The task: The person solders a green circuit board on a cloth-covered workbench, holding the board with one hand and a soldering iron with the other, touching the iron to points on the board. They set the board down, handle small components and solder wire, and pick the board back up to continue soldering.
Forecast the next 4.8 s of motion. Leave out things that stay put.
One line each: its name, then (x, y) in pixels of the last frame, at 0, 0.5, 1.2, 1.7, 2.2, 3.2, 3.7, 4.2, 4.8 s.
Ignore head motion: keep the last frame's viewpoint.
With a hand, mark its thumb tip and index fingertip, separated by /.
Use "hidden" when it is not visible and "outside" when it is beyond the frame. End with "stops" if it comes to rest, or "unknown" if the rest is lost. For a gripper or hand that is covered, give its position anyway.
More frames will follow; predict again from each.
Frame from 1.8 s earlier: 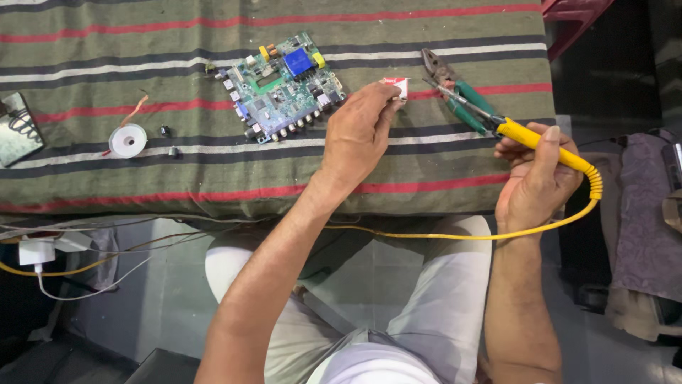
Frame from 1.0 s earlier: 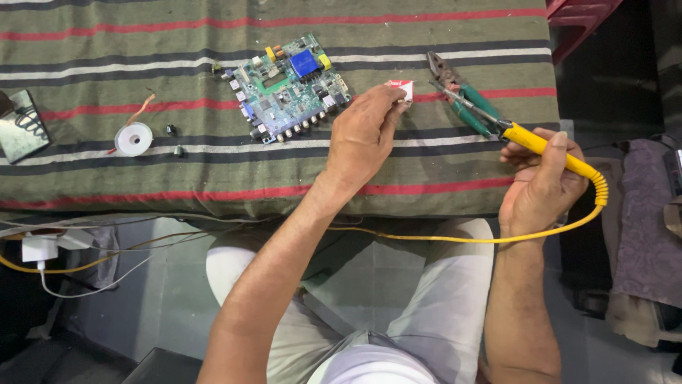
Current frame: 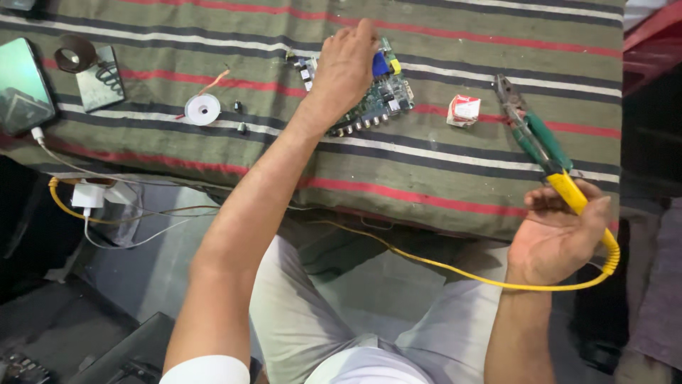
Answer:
yellow soldering iron: (561, 183) (483, 134) (422, 72) (418, 66) stops
green circuit board: (359, 87) (354, 94) (333, 79) (324, 86) stops
left hand: (380, 39)/(373, 35) (367, 20)/(360, 4) outside (312, 99)/(317, 88) (326, 108)/(334, 93) (336, 106)/(341, 91) (335, 109)/(334, 97) (337, 106)/(338, 93) (340, 104)/(339, 92)
right hand: (608, 209)/(576, 191) (478, 171)/(488, 146) (394, 101)/(406, 83) (389, 96)/(405, 83) (389, 99)/(406, 87) stops

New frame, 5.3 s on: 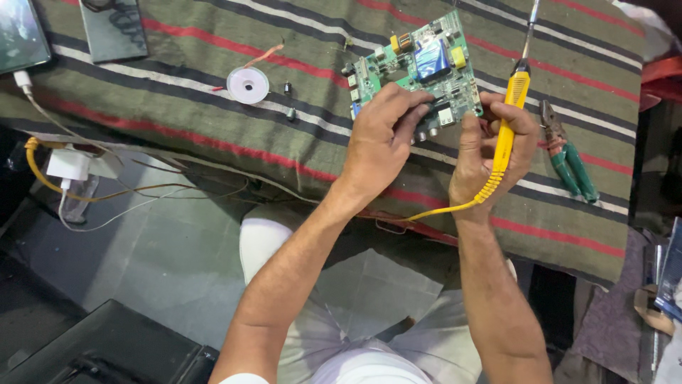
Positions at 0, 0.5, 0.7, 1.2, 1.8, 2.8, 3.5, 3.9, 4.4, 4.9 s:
yellow soldering iron: (519, 83) (419, 62) (431, 73) (447, 167) (440, 169) (496, 145) (555, 116) stops
green circuit board: (415, 78) (350, 69) (341, 69) (331, 66) (335, 65) (384, 64) (430, 65) (424, 65) (419, 64) (419, 64)
left hand: (424, 109)/(429, 96) (338, 102)/(347, 87) (327, 100)/(334, 86) (308, 103)/(304, 83) (304, 99)/(302, 82) (361, 102)/(370, 86) (425, 102)/(429, 86) stops
right hand: (466, 116)/(495, 111) (405, 113)/(419, 78) (429, 126)/(443, 78) (473, 177)/(458, 156) (457, 176)/(450, 160) (521, 148)/(505, 137) (587, 111)/(559, 111) (581, 104)/(554, 105) (582, 101)/(557, 102) (584, 98)/(558, 101)

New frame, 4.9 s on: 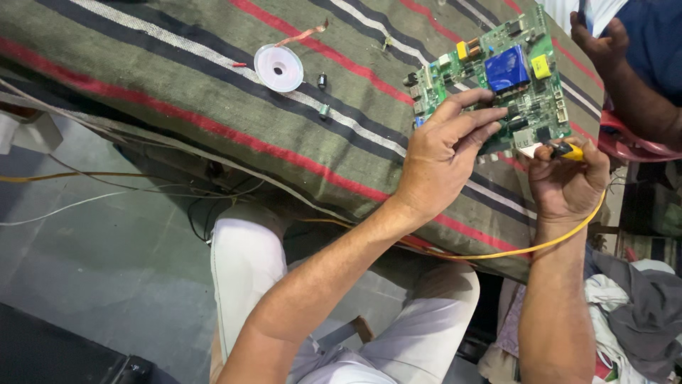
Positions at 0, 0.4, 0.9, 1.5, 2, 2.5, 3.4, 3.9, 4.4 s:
left hand: (493, 128)/(501, 114) (494, 127)/(499, 113) (497, 129)/(500, 114) (495, 129)/(493, 117) (497, 138)/(499, 115) (494, 139)/(494, 120) (511, 171)/(501, 130) (507, 168)/(502, 125) (489, 165)/(486, 125)
right hand: (594, 142)/(573, 142) (592, 144)/(573, 142) (592, 142)/(574, 142) (595, 140)/(579, 143) (594, 141)/(575, 142) (591, 144)/(572, 141) (592, 143)/(573, 142) (594, 142)/(572, 141) (596, 159)/(572, 155)

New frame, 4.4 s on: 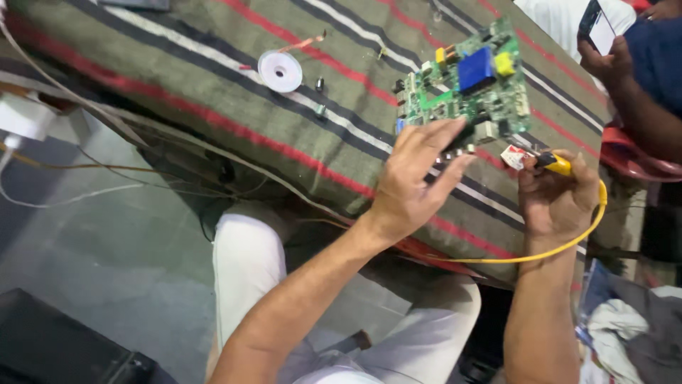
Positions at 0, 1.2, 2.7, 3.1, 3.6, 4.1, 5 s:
yellow soldering iron: (556, 163) (494, 181) (585, 133) (580, 123) (576, 121) (569, 123) (562, 124)
green circuit board: (462, 90) (413, 67) (506, 109) (488, 110) stops
left hand: (466, 159)/(459, 120) (375, 119)/(372, 86) (494, 175)/(502, 137) (495, 173)/(500, 138) (495, 145)/(506, 128) (492, 143)/(499, 129) (494, 147)/(497, 131)
right hand: (583, 165)/(559, 161) (518, 187)/(505, 173) (617, 172)/(605, 130) (551, 133)/(576, 121) (552, 131)/(575, 124) (556, 134)/(572, 127) (556, 140)/(568, 131)

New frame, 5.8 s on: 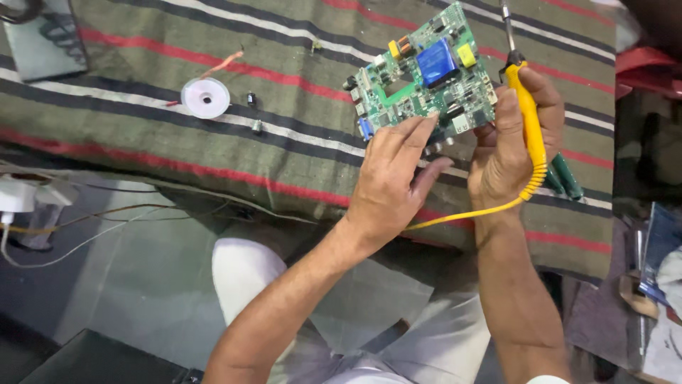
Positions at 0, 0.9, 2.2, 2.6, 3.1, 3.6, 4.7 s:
yellow soldering iron: (517, 77) (478, 119) (401, 189) (452, 209) (530, 191) (544, 191) (537, 196)
green circuit board: (423, 81) (340, 52) (330, 56) (376, 48) (445, 75) (441, 80) (436, 80)
left hand: (444, 164)/(432, 111) (310, 104)/(299, 65) (292, 105)/(290, 75) (359, 128)/(349, 83) (464, 139)/(448, 89) (470, 146)/(455, 97) (452, 149)/(442, 104)
right hand: (510, 95)/(526, 82) (489, 146)/(488, 104) (399, 202)/(403, 182) (456, 222)/(459, 200) (556, 200)/(539, 183) (571, 195)/(547, 180) (563, 200)/(543, 187)

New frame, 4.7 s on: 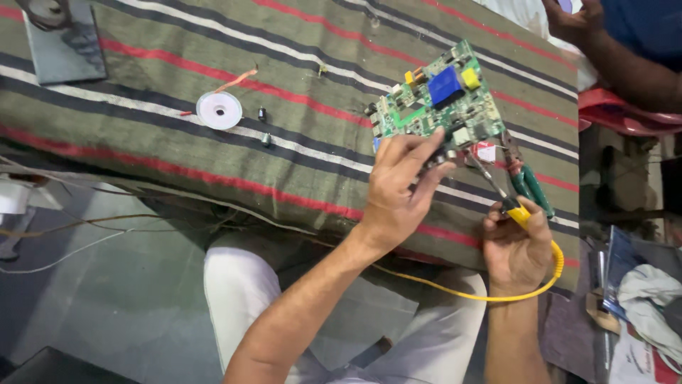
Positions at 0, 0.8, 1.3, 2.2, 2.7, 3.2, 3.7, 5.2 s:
yellow soldering iron: (518, 213) (424, 193) (424, 192) (420, 198) (416, 201) (413, 203) (429, 200) (428, 202)
green circuit board: (437, 107) (368, 91) (369, 92) (369, 95) (372, 97) (372, 98) (379, 101) (381, 104)
left hand: (449, 167)/(442, 127) (324, 119)/(330, 99) (325, 116)/(331, 96) (335, 119)/(329, 99) (336, 121)/(333, 100) (335, 119)/(335, 100) (339, 121)/(339, 99) (347, 123)/(343, 97)
right hand: (540, 217)/(523, 205) (426, 204)/(429, 183) (424, 204)/(430, 182) (417, 208)/(423, 186) (413, 212)/(421, 192) (407, 213)/(416, 196) (424, 213)/(432, 197) (421, 215)/(429, 201)

